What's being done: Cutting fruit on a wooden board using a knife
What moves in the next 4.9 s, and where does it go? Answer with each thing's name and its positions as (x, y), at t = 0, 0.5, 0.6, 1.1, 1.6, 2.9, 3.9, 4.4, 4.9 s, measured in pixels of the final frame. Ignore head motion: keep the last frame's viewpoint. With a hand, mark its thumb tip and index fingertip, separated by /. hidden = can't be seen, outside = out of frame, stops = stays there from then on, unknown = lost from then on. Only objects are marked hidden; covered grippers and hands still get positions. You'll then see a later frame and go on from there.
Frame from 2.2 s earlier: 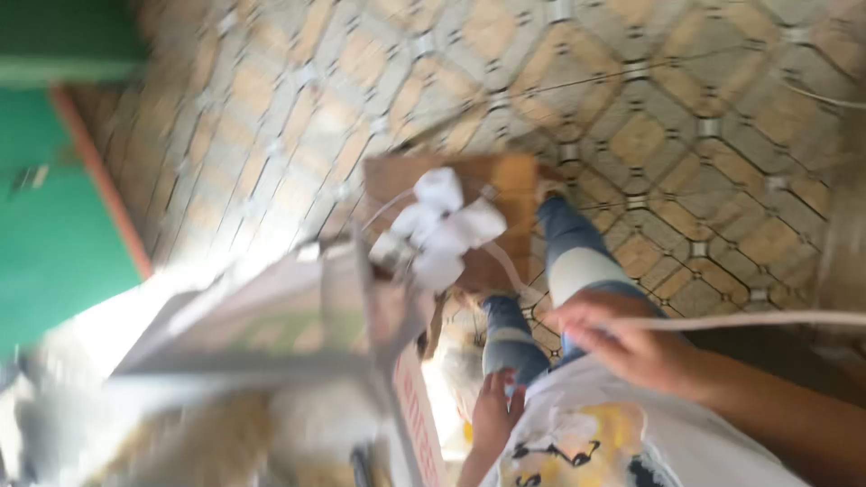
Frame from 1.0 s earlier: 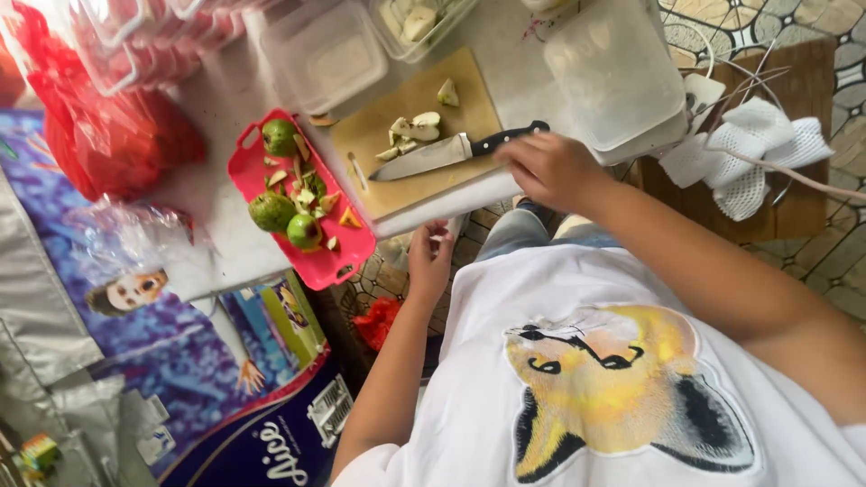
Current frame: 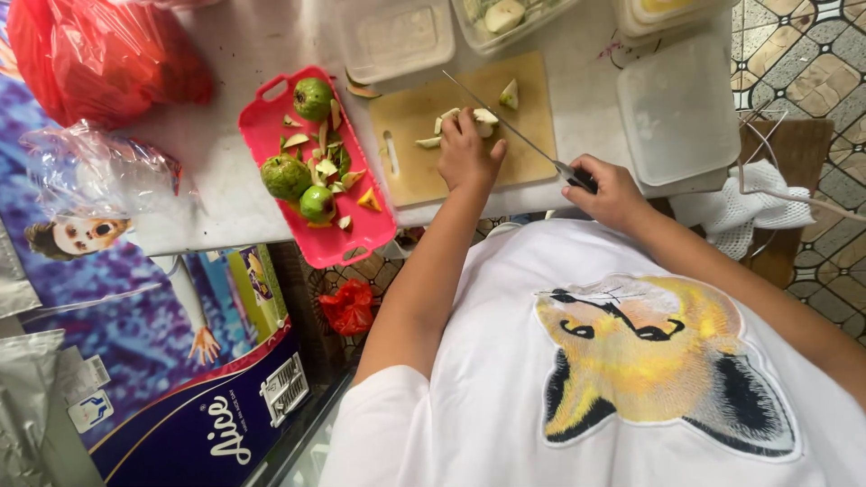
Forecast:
black-handled kitchen knife: (530, 143) (555, 150) (554, 151) (556, 169) (552, 172) (525, 182) (515, 175) (509, 166) (522, 160)
pale peeled guava chunk: (484, 122) (494, 135) (495, 139) (500, 150) (496, 150) (476, 169) (475, 157) (473, 169) (465, 178)
left hand: (504, 146)/(468, 112) (502, 154)/(478, 131) (502, 157)/(482, 133) (504, 170)/(486, 148) (502, 166)/(486, 144) (490, 184)/(465, 164) (481, 165)/(468, 166) (479, 179)/(465, 171) (467, 193)/(457, 176)
right hand: (568, 189)/(570, 176) (591, 192)/(597, 186) (594, 192)/(600, 183) (604, 203)/(621, 202) (585, 202)/(603, 201) (581, 207)/(589, 197) (570, 203)/(584, 197) (559, 188)/(572, 180) (570, 189)/(588, 186)

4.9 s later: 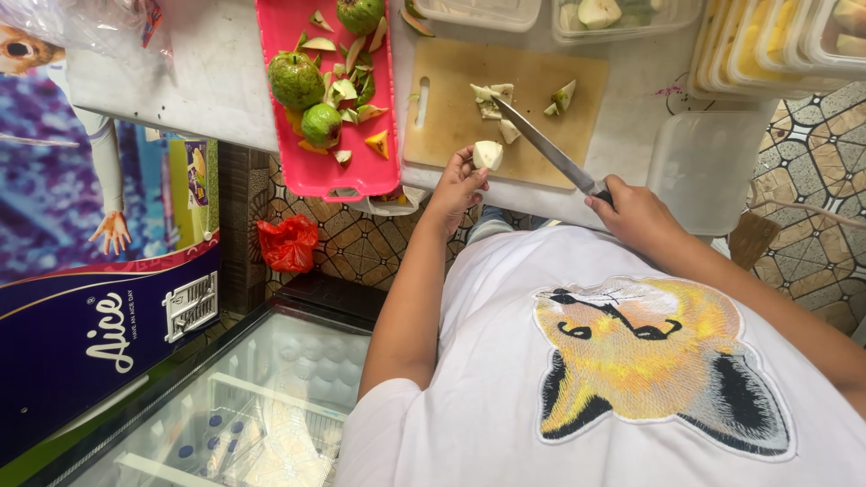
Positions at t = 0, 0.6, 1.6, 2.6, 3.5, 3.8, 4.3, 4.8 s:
black-handled kitchen knife: (558, 157) (559, 179) (536, 152) (481, 130) (515, 152) (472, 154) (402, 89) (493, 106)
pale peeled guava chunk: (487, 154) (541, 52) (594, 14) stops
bunch of guava trimmings: (492, 101) hidden (494, 114) (453, 88) (356, 84) stops
left hand: (486, 171)/(480, 150) (552, 70)/(537, 34) (522, 154)/(467, 88) (464, 102)/(425, 79) (473, 134)/(441, 93) (468, 127)/(438, 95) (316, 103)/(279, 83) (386, 15)/outside
right hand: (592, 200)/(608, 202) (587, 220)/(607, 222) (552, 196)/(559, 200) (501, 168)/(503, 155) (538, 201)/(539, 181) (492, 188)/(490, 169) (449, 144)/(439, 113) (519, 172)/(523, 141)

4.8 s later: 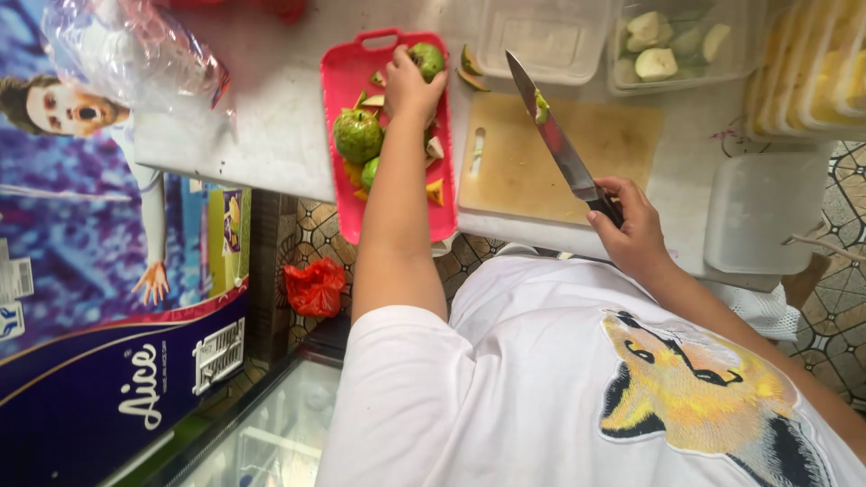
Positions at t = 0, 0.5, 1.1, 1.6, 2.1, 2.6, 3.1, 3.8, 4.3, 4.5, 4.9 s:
black-handled kitchen knife: (566, 152) (459, 125) (600, 159) (600, 187) (607, 173) (582, 160) (569, 163) (592, 185) (597, 191) (593, 193) (588, 201)
round green guava: (425, 62) (341, 143) (562, 151) (571, 155) (571, 158) (567, 145) (569, 154) hidden hidden hidden hidden
left hand: (445, 72)/(404, 49) (329, 147)/(347, 140) (588, 177)/(551, 129) (582, 175)/(553, 137) (582, 172)/(551, 142) (578, 161)/(536, 123) (574, 186)/(540, 149) (526, 188)/(518, 155) (558, 197)/(506, 153) (558, 193)/(523, 148) (559, 195)/(530, 151)
right hand: (595, 215)/(597, 184) (504, 175)/(490, 149) (610, 216)/(619, 208) (628, 236)/(638, 233) (640, 225)/(656, 225) (627, 198)/(631, 199) (610, 196)/(610, 192) (616, 229)/(624, 222) (618, 236)/(625, 233) (616, 239)/(623, 236) (618, 245)/(627, 241)

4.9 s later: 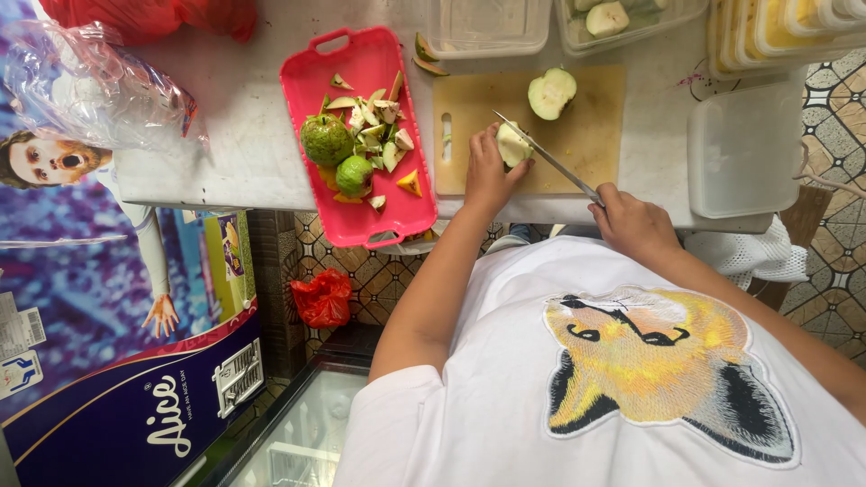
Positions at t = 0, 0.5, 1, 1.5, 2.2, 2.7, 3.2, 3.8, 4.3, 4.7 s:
black-handled kitchen knife: (559, 166) (561, 160) (551, 150) (614, 149) (589, 149) (583, 161) (570, 176) (559, 167) (551, 167) (603, 146)
guava half with white flesh: (513, 143) (521, 145) (504, 150) (543, 136) (514, 146) (508, 147) (514, 141) (516, 144) (510, 149) (505, 154)
left hand: (531, 165)/(496, 126) (537, 161)/(509, 120) (526, 176)/(486, 123) (548, 151)/(529, 120) (521, 175)/(503, 120) (507, 158)/(480, 110) (524, 162)/(494, 116) (525, 166)/(505, 119) (533, 137)/(513, 125) (476, 123)/(465, 113)
right hand: (594, 206)/(603, 200) (597, 203)/(607, 203) (580, 193)/(591, 186) (623, 201)/(632, 201) (607, 203)/(617, 198) (606, 211)/(615, 203) (601, 220)/(611, 216) (585, 204)/(591, 202) (578, 203)/(581, 185) (623, 205)/(627, 192)

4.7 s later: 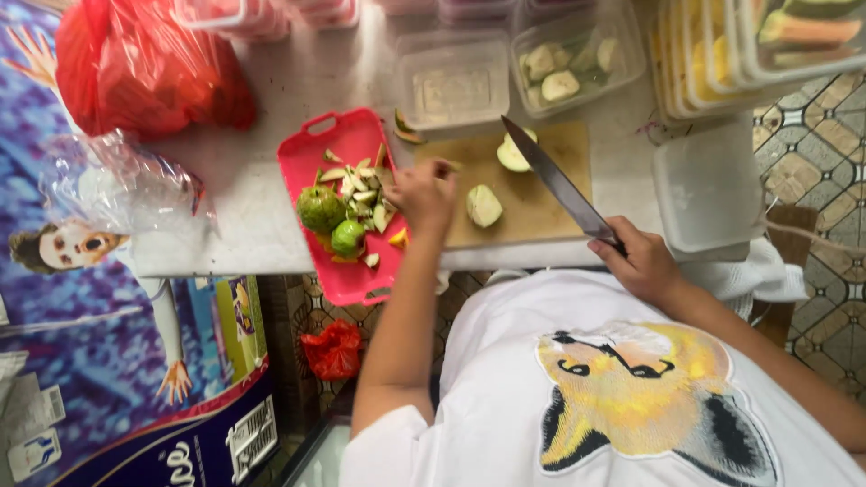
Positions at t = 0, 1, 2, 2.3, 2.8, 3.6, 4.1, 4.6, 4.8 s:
black-handled kitchen knife: (568, 193) (552, 229) (541, 226) (536, 225) (533, 212) (517, 201) (502, 198) (515, 191) (511, 204)
left hand: (453, 180)/(442, 172) (497, 226)/(468, 185) (507, 223)/(476, 206) (505, 224)/(475, 208) (502, 212)/(473, 204) (500, 203)/(472, 206) (501, 209)/(474, 209) (473, 229)/(460, 210) (480, 227)/(462, 205)
right hand: (594, 246)/(597, 233) (585, 257)/(584, 242) (580, 258)/(589, 251) (576, 259)/(591, 256) (574, 242)/(585, 237) (548, 227)/(561, 217) (537, 220)/(538, 208) (547, 218)/(560, 209) (549, 231)/(560, 223)

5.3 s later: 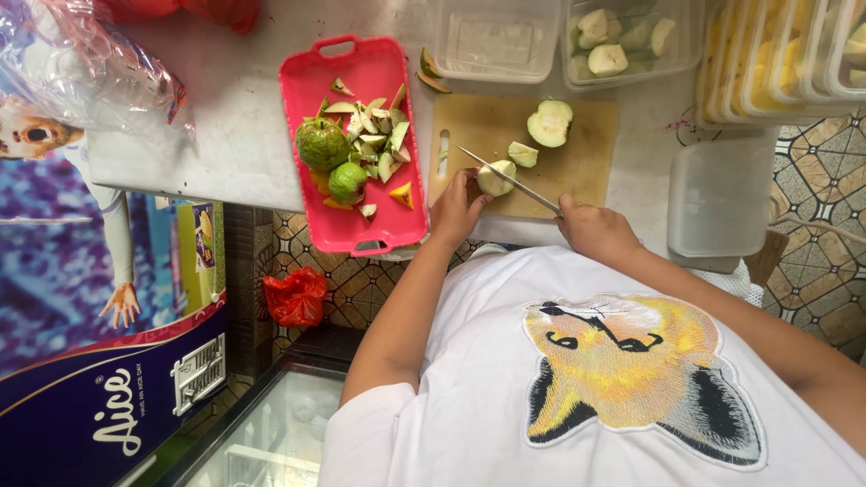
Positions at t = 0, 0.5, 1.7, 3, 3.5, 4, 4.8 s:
black-handled kitchen knife: (525, 189) (516, 185) (625, 197) (601, 186) stops
guava half with white flesh: (497, 177) (493, 173) (500, 180) (548, 150) (527, 156) (538, 145) (669, 31)
left hand: (491, 196)/(475, 175) (490, 197)/(472, 182) (509, 210)/(480, 144) (624, 39)/(610, 5) (539, 177)/(511, 143) (560, 164)/(526, 132) (681, 20)/(637, 39)
right hand: (561, 223)/(571, 216) (558, 210)/(560, 209) (622, 239)/(637, 241) (595, 223)/(607, 226) (603, 222)/(614, 220) (598, 222)/(608, 224) (598, 225)/(611, 233)

